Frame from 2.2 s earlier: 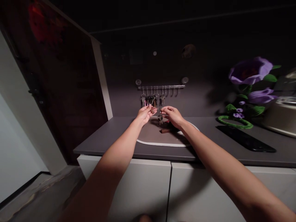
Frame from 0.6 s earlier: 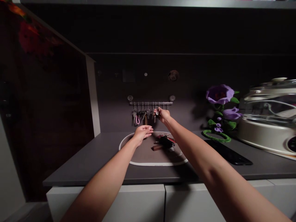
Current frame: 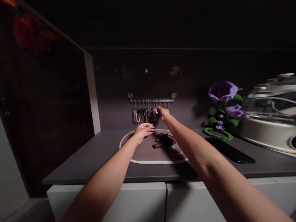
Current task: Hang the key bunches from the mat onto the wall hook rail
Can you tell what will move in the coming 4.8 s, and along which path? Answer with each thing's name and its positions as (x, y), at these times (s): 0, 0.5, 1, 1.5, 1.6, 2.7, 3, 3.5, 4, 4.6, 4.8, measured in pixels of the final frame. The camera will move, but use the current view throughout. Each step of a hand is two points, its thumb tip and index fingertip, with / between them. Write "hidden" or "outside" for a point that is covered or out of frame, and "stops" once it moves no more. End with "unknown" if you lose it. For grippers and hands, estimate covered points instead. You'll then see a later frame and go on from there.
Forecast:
keys with dark brown leather tag: (159, 146) (159, 146) (159, 146) (159, 146) (159, 146) (159, 146) (159, 146) (159, 146) (157, 143) (154, 141) (155, 141)
left hand: (152, 125)/(153, 125) (152, 125)/(152, 126) (154, 128)/(154, 128) (157, 131)/(155, 131) (157, 133)/(156, 132) (163, 139)/(158, 142) (161, 141)/(157, 143) (157, 136)/(156, 139) (152, 130)/(152, 133) (147, 126)/(148, 129) (145, 124)/(146, 127)
right hand: (157, 106)/(157, 107) (157, 108)/(157, 110) (156, 110)/(158, 111) (157, 113)/(158, 110) (158, 114)/(158, 110) (169, 126)/(167, 124) (169, 125)/(166, 125) stops

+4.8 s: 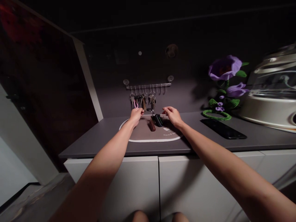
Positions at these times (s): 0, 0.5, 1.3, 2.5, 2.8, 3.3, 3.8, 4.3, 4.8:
keys with dark brown leather tag: (152, 124) (150, 121) (150, 120) (162, 118) (163, 116) (165, 112) (159, 100) stops
left hand: (142, 109)/(143, 111) (141, 106)/(141, 107) (149, 106)/(149, 108) (150, 110)/(150, 112) (157, 114)/(157, 118) (153, 112)/(153, 115) (149, 111)/(151, 114) stops
right hand: (164, 108)/(163, 110) (161, 109)/(160, 110) (156, 112)/(155, 110) (162, 105)/(162, 106) (164, 104)/(164, 105) (166, 99)/(167, 100) (159, 88)/(160, 90) (159, 90)/(159, 92) (159, 92)/(160, 95)

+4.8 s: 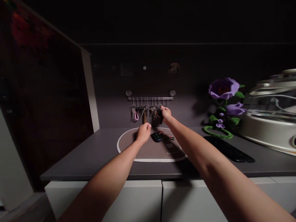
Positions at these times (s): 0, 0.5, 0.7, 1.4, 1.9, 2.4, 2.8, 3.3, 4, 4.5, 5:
keys with black and green car fob: (157, 137) (157, 137) (157, 137) (158, 135) (156, 135) (151, 131) (148, 127) (149, 123) (147, 123) (156, 126) (162, 129)
left hand: (150, 125)/(152, 128) (152, 128)/(153, 129) (154, 131)/(154, 129) (164, 140)/(157, 133) (156, 129)/(154, 136) (148, 124)/(149, 129) (144, 122)/(146, 124) (143, 120)/(147, 122) (142, 120)/(146, 121) (151, 124)/(153, 126) (159, 132)/(158, 132)
right hand: (161, 105)/(161, 108) (163, 109)/(163, 111) (164, 114)/(163, 116) (164, 126)/(162, 127) (164, 127)/(162, 127) (162, 127)/(160, 127) (160, 128)/(158, 128) (158, 128)/(157, 128) (160, 122)/(160, 123) (166, 119)/(166, 121) (168, 118)/(168, 121)

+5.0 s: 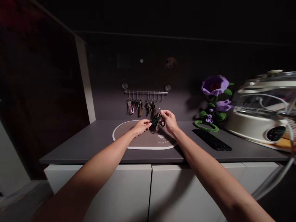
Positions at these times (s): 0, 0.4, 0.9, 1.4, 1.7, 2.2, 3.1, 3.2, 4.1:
keys with black and green car fob: (155, 121) (158, 114) (157, 106) (156, 105) (156, 105) (155, 107) stops
right hand: (161, 111)/(161, 114) (162, 105)/(163, 108) (162, 98)/(163, 100) (161, 98)/(163, 100) (161, 99)/(162, 100) (160, 100)/(161, 102) (160, 111)/(161, 111) (159, 116)/(159, 116) (158, 124)/(157, 124)

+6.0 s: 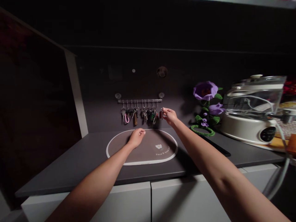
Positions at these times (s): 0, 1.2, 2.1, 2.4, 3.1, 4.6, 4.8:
left hand: (145, 132)/(146, 133) (145, 133)/(145, 134) (139, 143)/(129, 117) (135, 156)/(124, 128) (127, 117)/(120, 112) unknown
right hand: (161, 107)/(163, 110) (158, 106)/(159, 107) (152, 137)/(159, 115) (153, 151)/(161, 124) (156, 113)/(160, 110) unknown

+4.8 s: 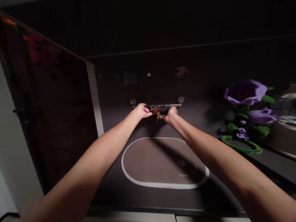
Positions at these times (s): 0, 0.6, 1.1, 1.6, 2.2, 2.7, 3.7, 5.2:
keys with dark brown leather tag: hidden (159, 107) (159, 156) (160, 159) (160, 159) (160, 159) (160, 159) hidden
keys with black and green car fob: hidden (169, 108) (174, 147) (176, 154) stops
keys with pink loop: hidden (149, 108) (138, 148) hidden hidden hidden hidden (133, 147)
keys with small black fob: hidden (151, 105) (144, 146) (143, 160) stops
keys with tan tag: hidden hidden (144, 159) (133, 156) stops
small set of metal keys: (158, 121) (158, 121) (158, 121) (158, 121) (161, 107) hidden hidden hidden

